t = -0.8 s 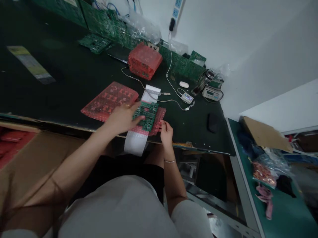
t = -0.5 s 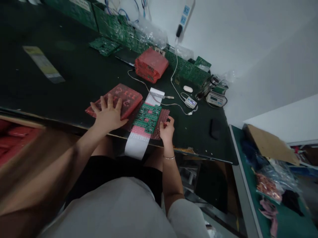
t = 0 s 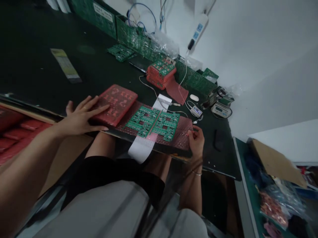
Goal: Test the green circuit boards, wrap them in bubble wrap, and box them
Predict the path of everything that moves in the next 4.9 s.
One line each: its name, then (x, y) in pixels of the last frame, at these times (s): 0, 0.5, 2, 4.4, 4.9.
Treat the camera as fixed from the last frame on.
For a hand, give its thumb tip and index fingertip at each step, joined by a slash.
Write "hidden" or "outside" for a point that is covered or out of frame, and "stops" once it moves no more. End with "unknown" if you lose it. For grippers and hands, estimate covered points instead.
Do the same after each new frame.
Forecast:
red bubble wrap sheet: (134, 118) (138, 125) (108, 119) (131, 122) (131, 120)
green circuit board: (166, 126) (177, 134) (172, 140) (177, 138) (176, 136)
green circuit board: hidden (129, 118) (117, 119) hidden hidden
left hand: (105, 118)/(106, 105) (85, 108)/(85, 112) outside/(3, 100) unknown
right hand: (189, 130)/(192, 127) (200, 141)/(204, 139) (178, 109)/(181, 110) (186, 144)/(192, 141) unknown

